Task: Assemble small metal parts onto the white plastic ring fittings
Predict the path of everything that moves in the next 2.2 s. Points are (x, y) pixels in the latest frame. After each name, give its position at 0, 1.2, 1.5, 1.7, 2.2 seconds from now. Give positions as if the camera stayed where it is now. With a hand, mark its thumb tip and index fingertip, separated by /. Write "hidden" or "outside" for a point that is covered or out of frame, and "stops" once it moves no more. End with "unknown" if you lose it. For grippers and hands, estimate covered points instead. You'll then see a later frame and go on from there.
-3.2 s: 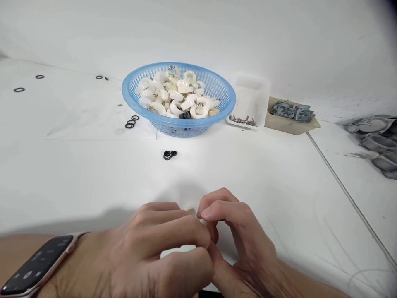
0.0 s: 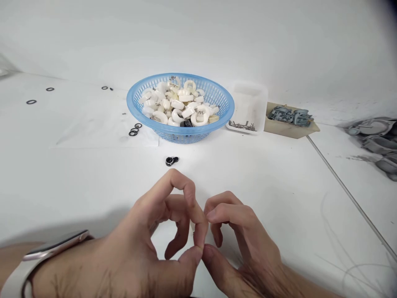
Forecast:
left hand: (197, 251)/(188, 216) (201, 235)/(193, 202) (218, 242)/(204, 219) (223, 251)/(208, 229) (220, 291)/(211, 242)

